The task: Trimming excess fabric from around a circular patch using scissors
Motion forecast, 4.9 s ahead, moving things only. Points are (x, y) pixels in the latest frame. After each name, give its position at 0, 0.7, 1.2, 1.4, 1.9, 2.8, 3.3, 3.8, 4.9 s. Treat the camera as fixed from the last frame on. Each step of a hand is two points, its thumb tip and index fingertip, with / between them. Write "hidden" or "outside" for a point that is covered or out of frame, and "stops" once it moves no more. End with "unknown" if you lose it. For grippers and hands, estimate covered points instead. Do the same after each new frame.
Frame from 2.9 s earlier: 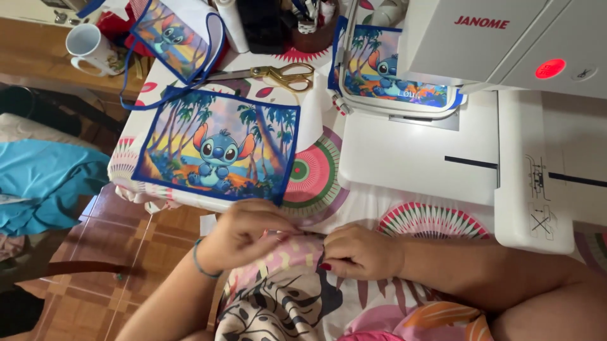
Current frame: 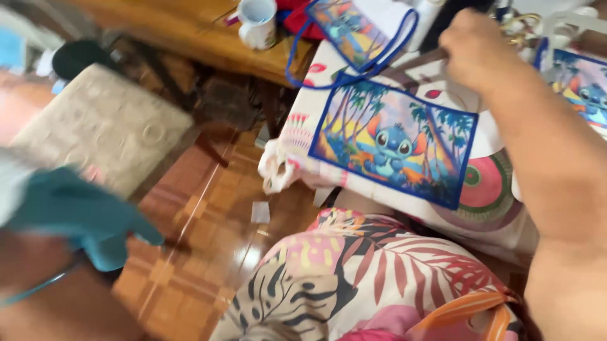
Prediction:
gold-handled scissors: (455, 49) (482, 208) (469, 243) (499, 222) (536, 226) (536, 282) (503, 263) (475, 287) (497, 245)
turquoise garment with white circular patch: hidden (402, 251) (424, 282) (424, 254) (439, 245) (427, 227) (417, 206) (424, 208) (437, 227)
right hand: (451, 61)/(449, 52) (430, 239)/(423, 226) (449, 284)/(446, 261) (481, 260)/(462, 224) (491, 236)/(488, 215) (513, 318)/(488, 303) (555, 294)/(523, 277) outside/(497, 298) (511, 293)/(528, 251)

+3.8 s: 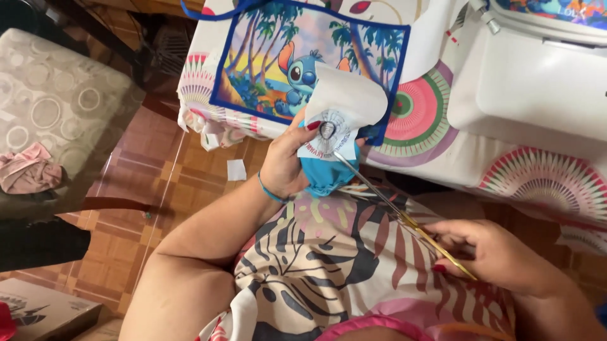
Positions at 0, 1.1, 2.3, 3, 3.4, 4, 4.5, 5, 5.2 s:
gold-handled scissors: (406, 219) (425, 175) (434, 175) (423, 172) (421, 167) (417, 159) (418, 150) (398, 109) (375, 120)
turquoise garment with white circular patch: (332, 142) (343, 162) (349, 169) (350, 169) (352, 172) (355, 172) (349, 164) (352, 177) (349, 181)
large white fabric offcut: hidden hidden hidden hidden hidden hidden (380, 115) (392, 84) (392, 84)
left hand: (315, 126)/(329, 92) (337, 150)/(356, 117) (338, 152)/(352, 132) (347, 154)/(362, 145) (351, 152)/(370, 142) (360, 139)/(336, 157) (358, 132)/(339, 145) (356, 151)/(377, 149) (356, 176)/(372, 151)
right hand: (439, 268)/(423, 228) (433, 223)/(450, 178) (444, 225)/(454, 176) (438, 220)/(446, 176) (433, 216)/(443, 169) (431, 209)/(438, 162) (429, 198)/(434, 157) (400, 167)/(403, 122) (382, 173)/(390, 130)

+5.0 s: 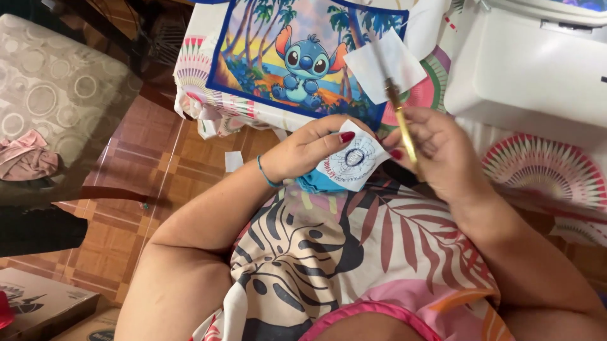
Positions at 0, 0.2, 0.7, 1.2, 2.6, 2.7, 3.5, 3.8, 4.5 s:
gold-handled scissors: (393, 97) (370, 108) (394, 112) (378, 154) (395, 142) (408, 132) (396, 101) (398, 116) (394, 160)
turquoise garment with white circular patch: (345, 163) (343, 168) (320, 160) (317, 154) (316, 149) (319, 149) (352, 172) (345, 172) (333, 166)
left hand: (349, 137)/(371, 135) (349, 162)/(366, 138) (317, 145)/(324, 137) (302, 133)/(307, 123) (308, 127)/(323, 109) (314, 127)/(326, 115) (341, 216)/(354, 135) (333, 188)/(355, 141) (313, 181)/(342, 140)
right hand: (394, 155)/(398, 110) (376, 161)/(385, 118) (389, 179)/(404, 120) (379, 208)/(397, 153) (401, 189)/(415, 152) (411, 176)/(407, 149) (369, 160)/(383, 124) (384, 176)/(397, 130) (400, 210)/(414, 158)

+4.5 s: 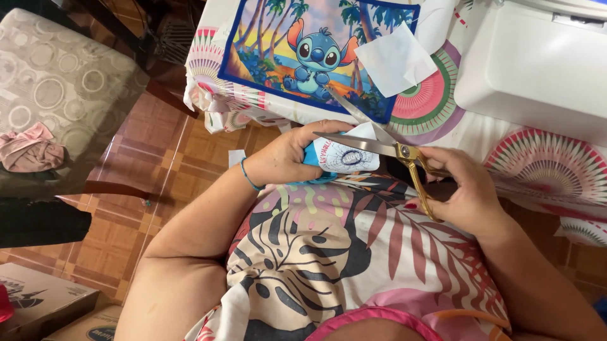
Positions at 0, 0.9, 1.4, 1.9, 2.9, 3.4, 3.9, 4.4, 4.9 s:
gold-handled scissors: (402, 152) (407, 158) (422, 135) (405, 69) (363, 111) (371, 107) (406, 157) (391, 161) (394, 159)
turquoise garment with white circular patch: (341, 155) (336, 157) (340, 136) (354, 137) (353, 183) (347, 180) (335, 163) (337, 166) (339, 165)
left hand: (321, 171)/(351, 129) (310, 168)/(346, 135) (321, 141)/(359, 109) (334, 141)/(373, 108) (345, 170)/(353, 142) (362, 189)/(373, 140) (340, 164)/(350, 146) (342, 165)/(350, 139) (346, 164)/(356, 144)
right hand: (407, 202)/(422, 149) (421, 206)/(428, 161) (441, 187)/(446, 140) (397, 139)/(413, 90) (370, 175)/(376, 125) (375, 162)/(390, 116) (414, 204)/(419, 159) (403, 209)/(410, 161) (408, 206)/(411, 163)

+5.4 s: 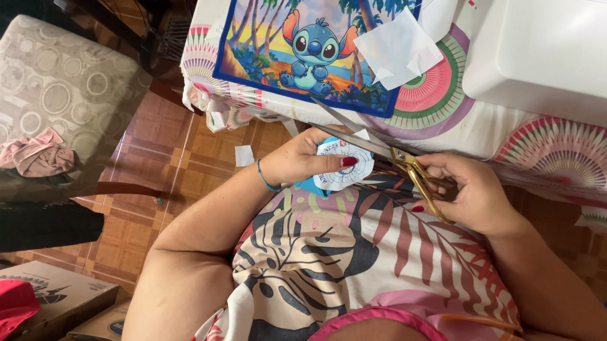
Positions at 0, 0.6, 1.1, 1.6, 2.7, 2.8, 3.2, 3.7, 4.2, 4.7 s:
gold-handled scissors: (399, 157) (423, 139) (448, 109) (438, 80) (397, 161) (396, 158) (393, 153) (396, 158) (403, 159) (407, 155)
turquoise garment with white circular patch: (339, 164) (335, 146) (339, 121) (356, 164) (331, 159) (333, 159) (335, 160) (330, 165) (323, 166) (331, 165)
left hand: (348, 163)/(359, 158) (357, 136)/(368, 136) (368, 106)/(384, 95) (353, 147)/(389, 97) (332, 171)/(344, 147) (334, 171)/(344, 151) (337, 167)/(354, 143) (329, 172)/(338, 156) (321, 165)/(339, 133) (310, 192)/(338, 135)
right hand: (418, 203)/(416, 162) (446, 182)/(445, 144) (468, 162)/(444, 124) (389, 157)/(408, 110) (402, 219)/(410, 158) (401, 216)/(411, 155) (394, 212)/(408, 153) (406, 213)/(413, 162) (414, 213)/(422, 163) (413, 209)/(424, 161)

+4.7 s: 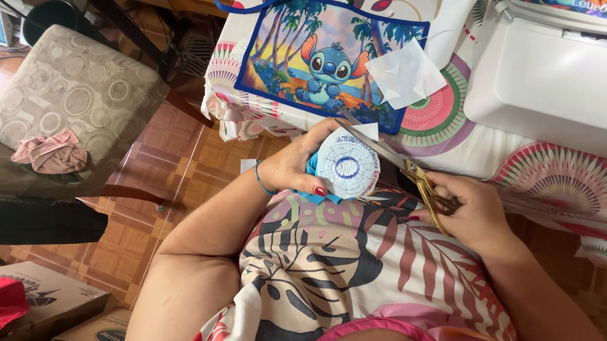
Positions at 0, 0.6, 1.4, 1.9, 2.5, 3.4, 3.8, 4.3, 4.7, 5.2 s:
gold-handled scissors: (411, 169) (409, 176) (407, 175) (402, 170) (418, 161) (426, 138) (421, 132) (424, 134) (422, 131) (432, 127)
turquoise garment with white circular patch: (342, 167) (344, 167) (347, 161) (352, 169) (349, 148) (338, 116) (344, 116) (341, 117) (337, 115) (330, 113)
left hand: (322, 189)/(350, 140) (322, 170)/(348, 134) (338, 176)/(351, 126) (344, 183)/(365, 143) (341, 157)/(369, 123) (339, 113)/(372, 102) (345, 112)/(380, 100) (343, 112)/(377, 107) (342, 108)/(372, 106) (338, 101)/(374, 94)
right hand: (415, 221)/(427, 175) (417, 224)/(418, 183) (419, 227)/(417, 182) (414, 226)/(412, 180) (425, 209)/(423, 171) (441, 186)/(437, 151) (433, 185)/(433, 143) (437, 184)/(436, 142) (437, 179)/(437, 142) (441, 165)/(443, 137)

